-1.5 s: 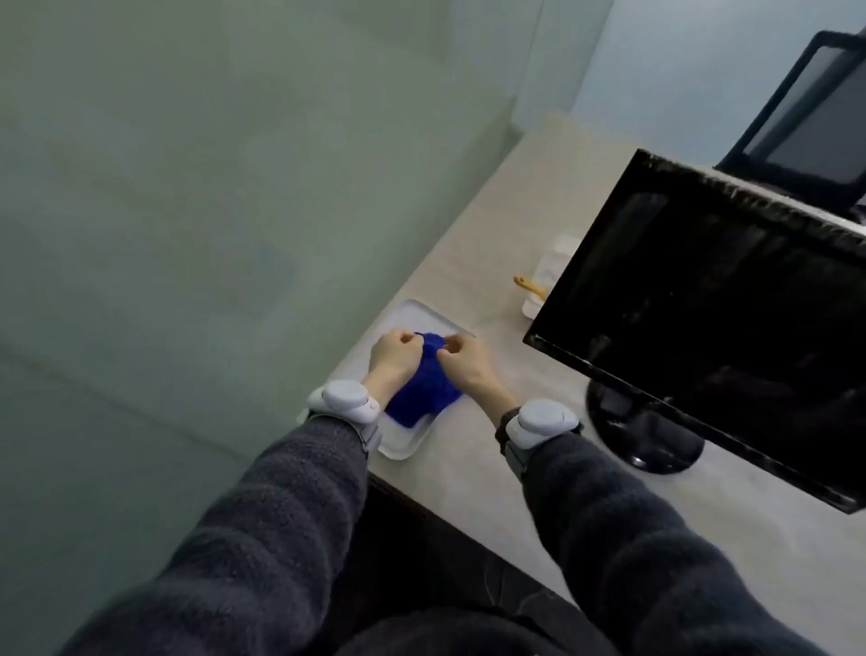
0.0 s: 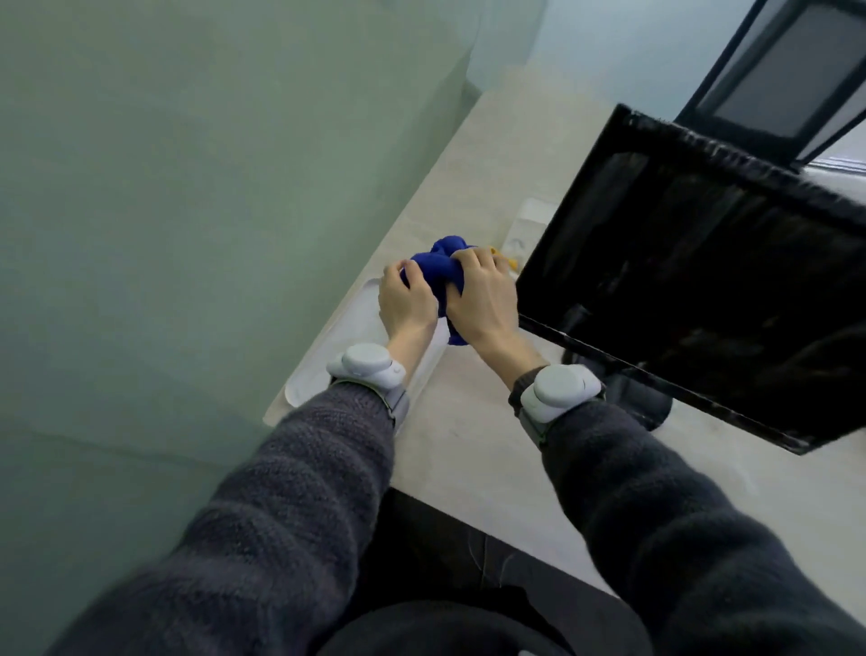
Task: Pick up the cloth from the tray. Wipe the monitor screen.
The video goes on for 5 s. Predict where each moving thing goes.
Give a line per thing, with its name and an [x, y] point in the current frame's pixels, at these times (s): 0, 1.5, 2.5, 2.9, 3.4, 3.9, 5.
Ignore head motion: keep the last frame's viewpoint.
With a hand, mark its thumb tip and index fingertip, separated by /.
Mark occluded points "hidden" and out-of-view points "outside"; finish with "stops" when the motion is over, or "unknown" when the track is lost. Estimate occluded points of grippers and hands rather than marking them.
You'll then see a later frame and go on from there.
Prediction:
blue cloth: [444, 271] [667, 143] [678, 153] [676, 161] [704, 172] [694, 163] [611, 261]
left hand: [407, 265]/[413, 269] [584, 192]/[591, 164] [580, 179]/[589, 151] [577, 183]/[588, 154] [566, 184]/[586, 153] [568, 187]/[587, 154] [556, 191]/[579, 165]
right hand: [453, 279]/[456, 259] [633, 153]/[641, 107] [627, 158]/[647, 105] [630, 135]/[644, 112] [664, 144]/[672, 118] [653, 138]/[661, 119] [567, 265]/[569, 240]

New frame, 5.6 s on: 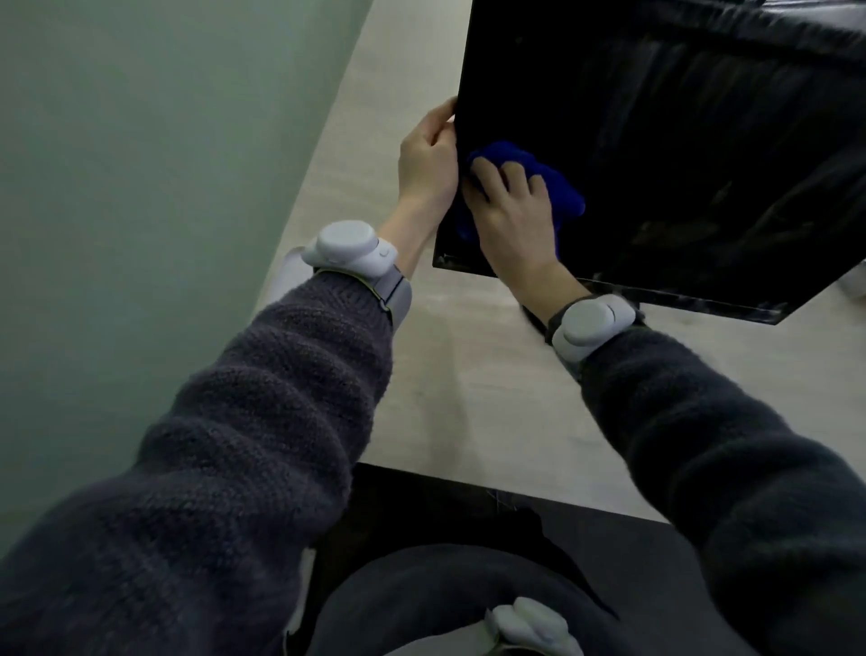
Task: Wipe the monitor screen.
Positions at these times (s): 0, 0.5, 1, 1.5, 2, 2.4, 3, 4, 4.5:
blue cloth: [521, 189] [494, 267] [488, 266] [487, 273] [486, 281] [504, 287] [519, 287] [610, 7] [582, 84]
left hand: [449, 134]/[465, 109] [436, 186]/[449, 176] [445, 186]/[454, 177] [444, 185]/[452, 175] [443, 186]/[451, 177] [441, 184]/[452, 175] [442, 184]/[450, 173] [471, 30]/[484, 14] [468, 68]/[480, 54]
right hand: [476, 202]/[472, 176] [471, 280]/[459, 249] [459, 278]/[448, 251] [462, 289]/[456, 259] [465, 289]/[461, 260] [486, 292]/[483, 266] [500, 287]/[498, 264] outside [555, 79]/[551, 55]

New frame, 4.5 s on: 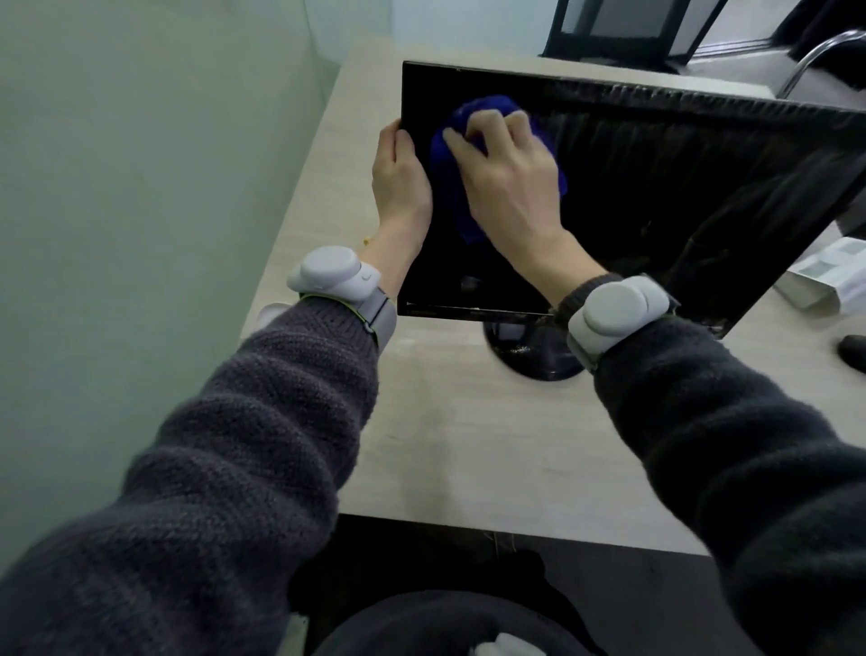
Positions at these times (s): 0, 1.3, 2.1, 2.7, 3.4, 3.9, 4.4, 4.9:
blue cloth: [494, 153] [472, 352] [468, 84] [526, 103] [661, 117] [719, 126] [771, 129] [846, 142]
left hand: [401, 144]/[411, 131] [395, 190]/[410, 182] [397, 101]/[413, 99] [423, 79]/[411, 34] [565, 70]/[573, 45] [597, 77]/[596, 57] [720, 90]/[724, 72] [804, 95]/[807, 79]
right hand: [470, 150]/[464, 131] [463, 320]/[458, 306] [447, 69]/[444, 50] [507, 73]/[504, 60] [656, 86]/[648, 77] [721, 97]/[713, 83] [775, 98]/[761, 92] [859, 107]/[844, 98]

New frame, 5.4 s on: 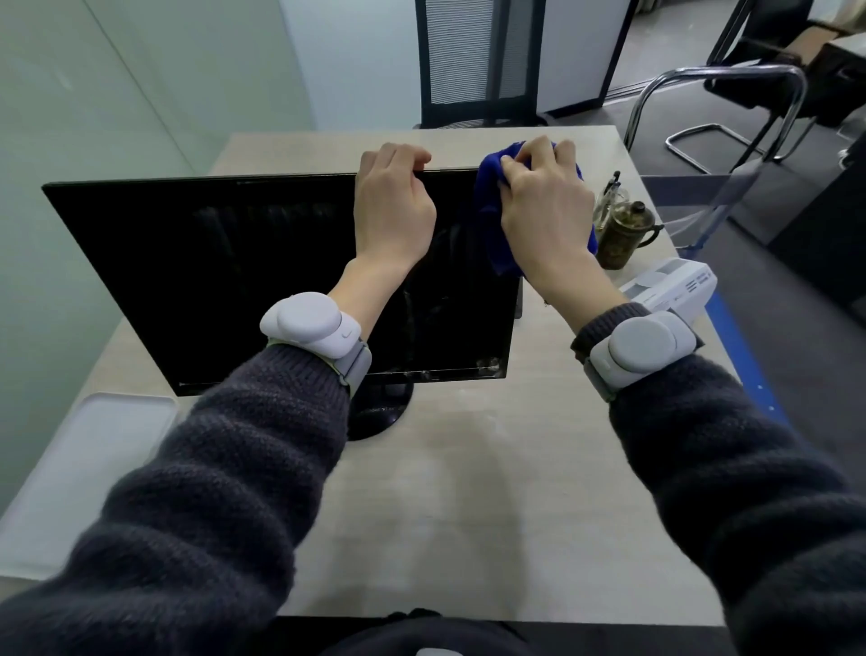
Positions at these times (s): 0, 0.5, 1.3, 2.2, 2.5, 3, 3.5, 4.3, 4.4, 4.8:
blue cloth: [521, 203] [532, 242] [437, 453] [413, 473] [425, 448] [380, 413] [276, 221] [183, 193] [179, 192] [243, 214]
left hand: [400, 177]/[421, 157] [394, 177]/[415, 154] [397, 288]/[405, 279] [405, 465]/[403, 458] [388, 446]/[390, 435] [337, 392]/[338, 398] [178, 233]/[189, 233] [118, 196]/[149, 177] [116, 194]/[148, 177] [127, 200]/[156, 174]
right hand: [520, 172]/[520, 159] [555, 187]/[555, 192] [436, 408]/[440, 427] [432, 471]/[424, 432] [403, 471]/[415, 427] [384, 415]/[394, 387] [282, 247]/[293, 192] [166, 236]/[172, 181] [165, 238]/[163, 183] [241, 253]/[247, 199]

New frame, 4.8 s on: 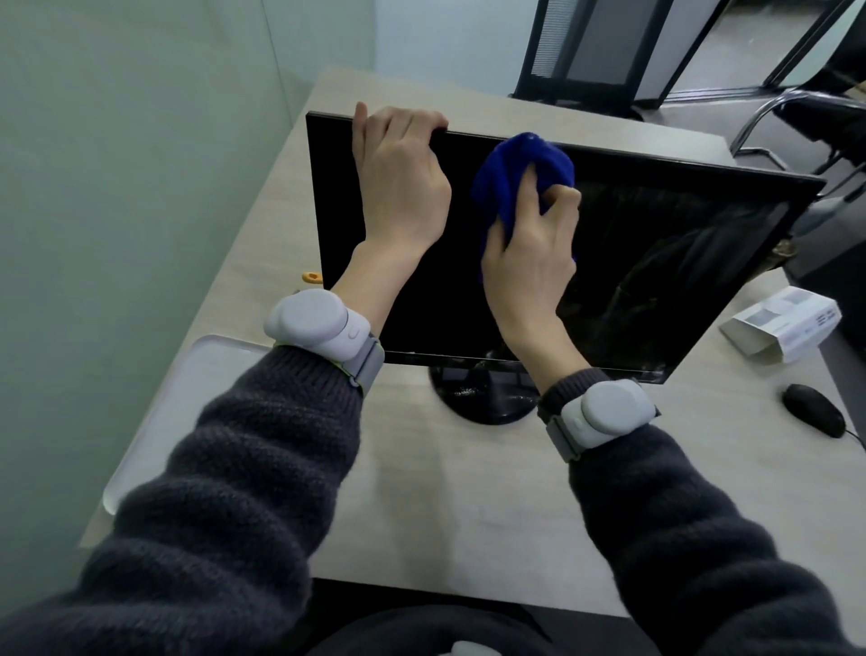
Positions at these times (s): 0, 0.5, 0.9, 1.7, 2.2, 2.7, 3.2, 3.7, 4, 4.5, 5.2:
blue cloth: [521, 180] [485, 211] [576, 212] [664, 211] [723, 232] [709, 226] [725, 273] [749, 242] [746, 245] [716, 280] [741, 224]
left hand: [413, 141]/[437, 116] [434, 125]/[444, 124] [461, 123]/[459, 130] [618, 139]/[603, 141] [679, 152]/[658, 153] [724, 161]/[709, 158] [724, 160]/[711, 157] [728, 162]/[712, 159] [725, 162]/[708, 159] stops
right hand: [501, 222]/[530, 165] [450, 242]/[458, 209] [559, 246]/[590, 196] [641, 243]/[676, 196] [700, 257]/[735, 216] [686, 262]/[709, 219] [709, 293]/[737, 259] [730, 263]/[766, 235] [730, 255]/[763, 238] [711, 281]/[747, 261] [733, 229]/[776, 208]

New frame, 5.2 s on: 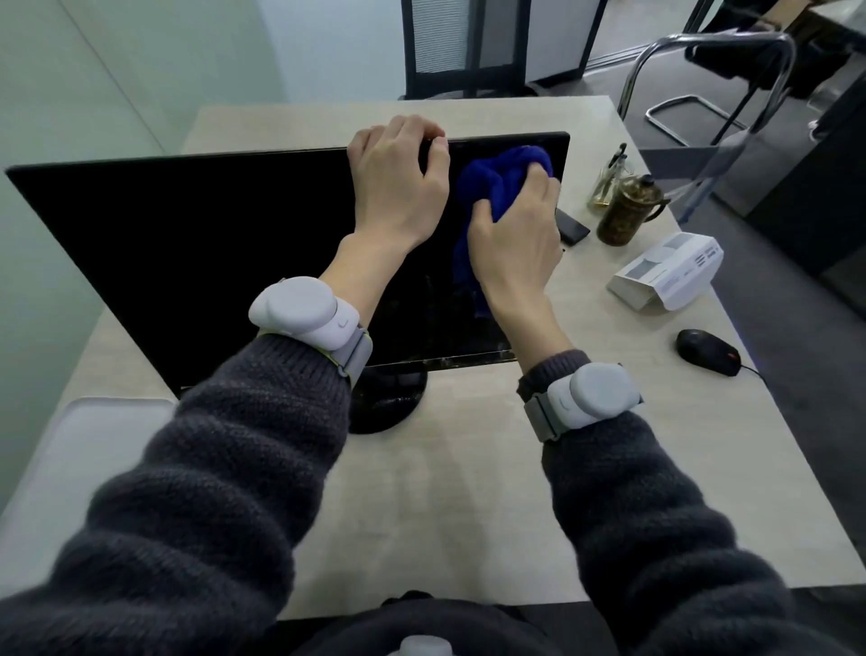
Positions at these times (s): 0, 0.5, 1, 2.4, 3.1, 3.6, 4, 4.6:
blue cloth: [498, 191] [475, 142] [358, 150] [437, 299] [398, 306] [402, 296] [374, 319] [356, 369]
left hand: [431, 133]/[437, 136] [332, 137]/[346, 123] [309, 99]/[327, 93] [356, 163]/[361, 136] [352, 177]/[352, 138] [344, 237]/[345, 191] [319, 313]/[320, 274] [287, 368]/[295, 351]
right hand: [486, 198]/[528, 167] [463, 163]/[491, 117] [335, 201]/[349, 143] [438, 326]/[419, 297] [404, 330]/[388, 305] [391, 321]/[380, 297] [388, 343]/[377, 316] [373, 386]/[365, 363]

